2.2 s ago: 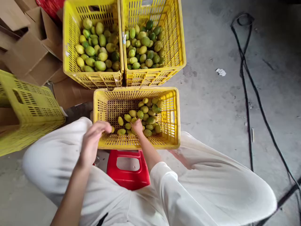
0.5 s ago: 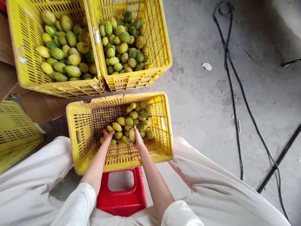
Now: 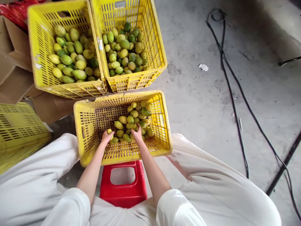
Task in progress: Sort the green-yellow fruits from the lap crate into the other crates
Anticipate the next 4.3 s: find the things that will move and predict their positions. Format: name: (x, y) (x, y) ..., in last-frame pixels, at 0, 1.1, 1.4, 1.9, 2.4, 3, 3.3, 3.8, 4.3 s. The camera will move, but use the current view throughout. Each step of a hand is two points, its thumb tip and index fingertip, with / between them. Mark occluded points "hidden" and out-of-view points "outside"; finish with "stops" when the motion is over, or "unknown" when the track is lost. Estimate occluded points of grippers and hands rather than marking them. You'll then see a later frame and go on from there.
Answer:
yellow oval lemon: (110, 131) (112, 134) (103, 153) (89, 165) (104, 151) (96, 139) (102, 151) (110, 138) (105, 132)
round yellow lemon: (135, 128) (120, 125) (141, 128) (153, 172) (134, 155) (151, 142) (151, 147) (146, 142) (147, 140)
left hand: (115, 132)/(112, 131) (118, 125)/(119, 126) (107, 135)/(113, 141) (90, 165)/(101, 147) (107, 158)/(110, 137) (93, 130)/(98, 129) (110, 151)/(110, 138) (106, 129)/(113, 129) (102, 134)/(102, 124)
right hand: (131, 129)/(134, 122) (115, 129)/(116, 123) (133, 135)/(137, 120) (150, 180)/(141, 146) (139, 163)/(131, 139) (144, 137)/(147, 129) (146, 142)/(146, 134) (149, 142)/(145, 127) (154, 142)/(149, 125)

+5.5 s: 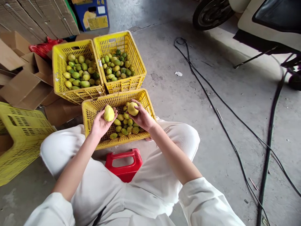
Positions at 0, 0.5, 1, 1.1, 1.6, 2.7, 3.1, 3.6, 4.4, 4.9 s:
yellow oval lemon: (109, 114) (115, 120) (113, 118) (112, 121) (110, 119) (112, 114) (112, 116) (112, 115) (111, 114) (109, 116)
round yellow lemon: (133, 109) (131, 112) (130, 115) (130, 116) (129, 113) (129, 111) (131, 112) (131, 114) (132, 109) (133, 110)
left hand: (106, 110)/(107, 106) (112, 115)/(117, 111) (115, 113)/(114, 111) (112, 114)/(115, 114) (113, 112)/(113, 111) (112, 112)/(111, 107) (109, 113)/(114, 107) (110, 112)/(113, 105) (107, 112)/(109, 102) (106, 110)/(110, 105)
right hand: (133, 107)/(132, 100) (127, 115)/(128, 105) (126, 113)/(128, 109) (126, 113)/(128, 110) (128, 110)/(128, 106) (132, 111)/(131, 104) (132, 108)/(130, 105) (128, 111)/(131, 107) (135, 108)/(132, 100) (136, 106)/(134, 102)

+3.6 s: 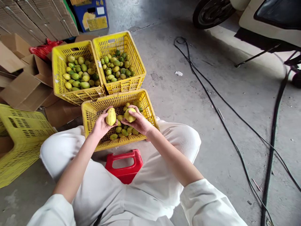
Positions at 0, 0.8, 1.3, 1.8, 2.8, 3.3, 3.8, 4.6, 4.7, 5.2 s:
yellow oval lemon: (111, 117) (111, 115) (109, 117) (109, 119) (108, 114) (109, 115) (112, 121) (108, 118) (108, 117) (92, 122)
round yellow lemon: (130, 115) (131, 111) (133, 111) (131, 114) (133, 110) (132, 112) (131, 115) (128, 117) (127, 117) (129, 129)
left hand: (110, 113)/(112, 106) (106, 113)/(109, 104) (105, 112)/(109, 106) (106, 112)/(111, 109) (106, 109)/(108, 105) (105, 113)/(107, 105) (110, 114)/(113, 111) (104, 115)/(109, 107) (105, 115)/(107, 106) (89, 116)/(94, 113)
right hand: (128, 112)/(130, 108) (135, 109)/(131, 101) (135, 107)/(133, 103) (131, 110)/(130, 106) (135, 109)/(133, 103) (135, 110)/(132, 104) (131, 110)/(128, 108) (131, 114)/(126, 109) (131, 117)/(126, 108) (128, 129)/(126, 121)

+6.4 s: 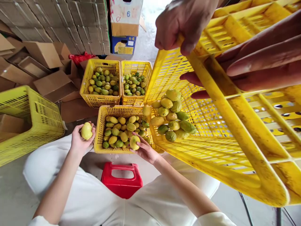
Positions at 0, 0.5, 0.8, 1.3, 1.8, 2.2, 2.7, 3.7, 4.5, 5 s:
yellow oval lemon: (87, 131) (93, 128) (106, 130) (105, 126) (98, 121) (99, 124) (113, 129) (120, 123) (122, 126) (125, 121)
round yellow lemon: (135, 143) (134, 138) (136, 136) (132, 141) (130, 140) (130, 139) (137, 133) (146, 129) (142, 130) (140, 126)
left hand: (86, 125)/(88, 121) (91, 122)/(96, 119) (107, 125)/(107, 123) (100, 125)/(105, 117) (96, 119)/(97, 114) (98, 116)/(102, 116) (110, 125)/(114, 122) (123, 117)/(123, 118) (127, 120)/(125, 120) (119, 119)/(124, 114)
right hand: (136, 143)/(133, 132) (139, 138)/(134, 129) (138, 136)/(135, 129) (137, 139)/(129, 133) (133, 142)/(130, 132) (132, 141)/(132, 133) (140, 131)/(136, 127) (145, 125)/(145, 125) (141, 128)/(141, 126) (146, 127)/(142, 118)

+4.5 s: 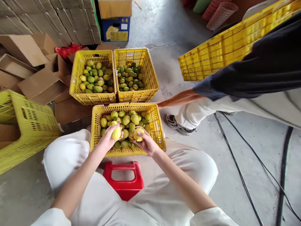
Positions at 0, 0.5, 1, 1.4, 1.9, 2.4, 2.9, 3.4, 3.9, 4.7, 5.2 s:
yellow oval lemon: (116, 131) (118, 125) (123, 128) (118, 129) (117, 127) (112, 129) (110, 130) (108, 131) (92, 72) hidden hidden
round yellow lemon: (139, 134) (136, 129) (140, 132) (137, 131) (139, 129) (139, 130) (133, 100) hidden hidden hidden hidden
left hand: (120, 124)/(119, 123) (111, 123)/(117, 116) (124, 129)/(123, 123) (123, 129)/(122, 120) (114, 124)/(118, 113) (111, 118)/(116, 119) (108, 123)/(110, 123) (104, 122)/(107, 122) (59, 71)/(79, 70) (121, 132)/(120, 121) (120, 129)/(118, 120)
right hand: (136, 132)/(137, 128) (142, 130)/(138, 119) (141, 128)/(138, 125) (145, 125)/(138, 121) (144, 129)/(138, 116) (141, 127)/(139, 120) (137, 99)/(135, 98) (132, 141)/(132, 142) (132, 143)/(133, 142) (133, 143)/(133, 145) (132, 142)/(132, 145)

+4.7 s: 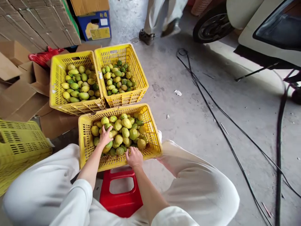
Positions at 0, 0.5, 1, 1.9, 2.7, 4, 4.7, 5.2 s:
large bumpy yellow lemon: (108, 129) (109, 136) (102, 139) (80, 149) (94, 148) (114, 128) (117, 128) (115, 126)
large bumpy green lemon: hidden hidden hidden hidden (126, 138) (141, 123) (137, 124) (136, 126)
left hand: (115, 139)/(112, 127) (112, 137)/(109, 127) (105, 131)/(103, 134) (75, 142)/(81, 141) (88, 143)/(94, 141) (113, 119)/(119, 117) stops

